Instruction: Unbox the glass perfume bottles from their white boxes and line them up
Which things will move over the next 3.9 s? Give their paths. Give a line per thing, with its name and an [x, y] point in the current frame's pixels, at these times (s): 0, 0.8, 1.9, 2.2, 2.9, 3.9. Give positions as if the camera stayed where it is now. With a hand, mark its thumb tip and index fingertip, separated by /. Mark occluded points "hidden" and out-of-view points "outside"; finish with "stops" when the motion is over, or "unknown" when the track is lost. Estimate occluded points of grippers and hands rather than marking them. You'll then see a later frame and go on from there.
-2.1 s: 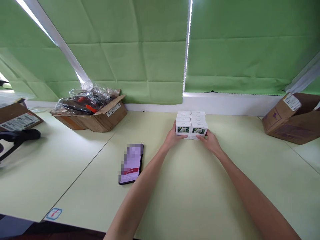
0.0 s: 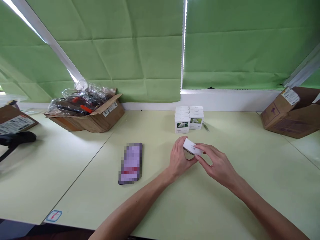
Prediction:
white perfume box with flower picture: [193, 148] [194, 149] [197, 151] [187, 150] [192, 152] [191, 154]
left hand: [196, 154]/[187, 138] [197, 153]/[188, 138] [197, 152]/[190, 138] [196, 155]/[186, 136] [198, 159]/[189, 137] [198, 161]/[191, 139]
right hand: [198, 156]/[193, 147] [199, 154]/[197, 147] [201, 154]/[199, 153] [200, 164]/[189, 162] [200, 154]/[198, 155] [199, 160]/[192, 157]

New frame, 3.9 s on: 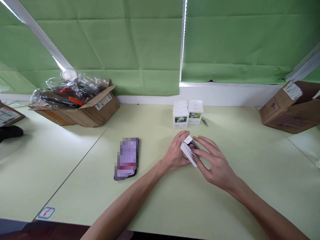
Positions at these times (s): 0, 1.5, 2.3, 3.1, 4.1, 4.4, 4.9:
white perfume box with flower picture: [189, 150] [197, 156] [196, 155] [195, 153] [187, 146] [182, 142] [176, 137]
left hand: [197, 157]/[190, 134] [196, 160]/[202, 143] [196, 159]/[201, 142] [193, 158]/[198, 136] [184, 152]/[190, 134] [180, 149]/[185, 131] [175, 146]/[179, 126]
right hand: [198, 156]/[191, 153] [207, 154]/[198, 154] [203, 152]/[197, 155] [199, 152]/[193, 151] [204, 151]/[194, 145] [205, 150]/[196, 142] [207, 148]/[200, 142]

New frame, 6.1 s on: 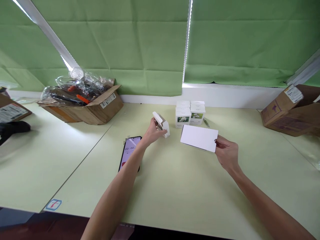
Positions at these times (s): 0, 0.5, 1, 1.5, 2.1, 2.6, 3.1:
white perfume box with flower picture: [161, 125] [148, 121] stops
white cardboard insert: [199, 139] [197, 140] [195, 142] [184, 152] [187, 150] [183, 147] [166, 139]
round glass perfume bottle: hidden hidden hidden [189, 150] [196, 143] [205, 138] [210, 136]
silver bottle cap: hidden hidden hidden [200, 146] [208, 140] [216, 136] [219, 133]
left hand: [166, 131]/[160, 119] [157, 124]/[139, 110] [195, 160]/[194, 132] [186, 142]/[188, 141] [178, 143]/[182, 143] [171, 141]/[173, 139] [153, 131]/[155, 128]
right hand: [205, 144]/[206, 135] [202, 145]/[202, 137] [200, 148]/[198, 142] [196, 149]/[193, 144] [203, 142]/[202, 141] [211, 137]/[211, 136] [215, 134]/[218, 137]

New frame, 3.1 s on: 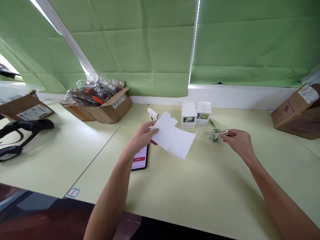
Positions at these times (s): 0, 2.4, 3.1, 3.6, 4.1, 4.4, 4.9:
white cardboard insert: [173, 137] [139, 124] stops
round glass perfume bottle: [216, 136] [213, 135] [205, 144] stops
silver bottle cap: [225, 133] [217, 130] [211, 135] [211, 137] [211, 137] [211, 137] [218, 129]
left hand: [160, 130]/[162, 127] [171, 115]/[162, 107] [208, 148]/[206, 140] [207, 149]/[208, 141] [205, 149]/[207, 143] [205, 149]/[207, 144] [206, 148]/[209, 141]
right hand: [221, 134]/[224, 137] [213, 132]/[214, 134] [208, 135]/[211, 139] [209, 138]/[209, 143] [209, 137]/[208, 141] [209, 137]/[210, 142] [218, 131]/[215, 132]

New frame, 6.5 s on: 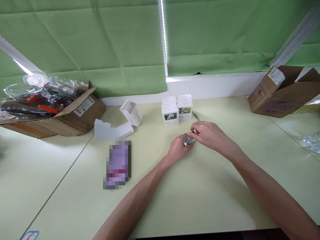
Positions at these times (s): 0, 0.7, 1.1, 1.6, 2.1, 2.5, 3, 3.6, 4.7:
right hand: [191, 132]/[192, 136] [192, 132]/[194, 138] [191, 132]/[194, 137] [196, 133]/[193, 139] [194, 132]/[194, 138] [192, 133]/[196, 138] [192, 134]/[192, 135] [193, 134]/[192, 135] [193, 133]/[201, 141]

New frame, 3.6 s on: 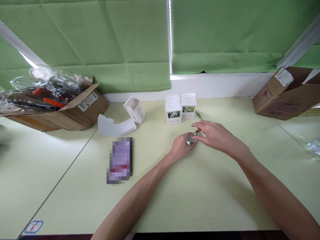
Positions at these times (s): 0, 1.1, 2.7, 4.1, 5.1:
small clear bottle stopper: hidden [196, 134] [198, 135] [204, 129] [211, 135]
left hand: [194, 143]/[195, 142] [195, 143]/[194, 145] [196, 144]/[193, 145] [196, 144]/[194, 145] [199, 143]/[194, 134]
right hand: [197, 133]/[195, 134] [197, 132]/[204, 140] [198, 135]/[207, 143] [201, 126]/[206, 132] [211, 137]/[209, 136]

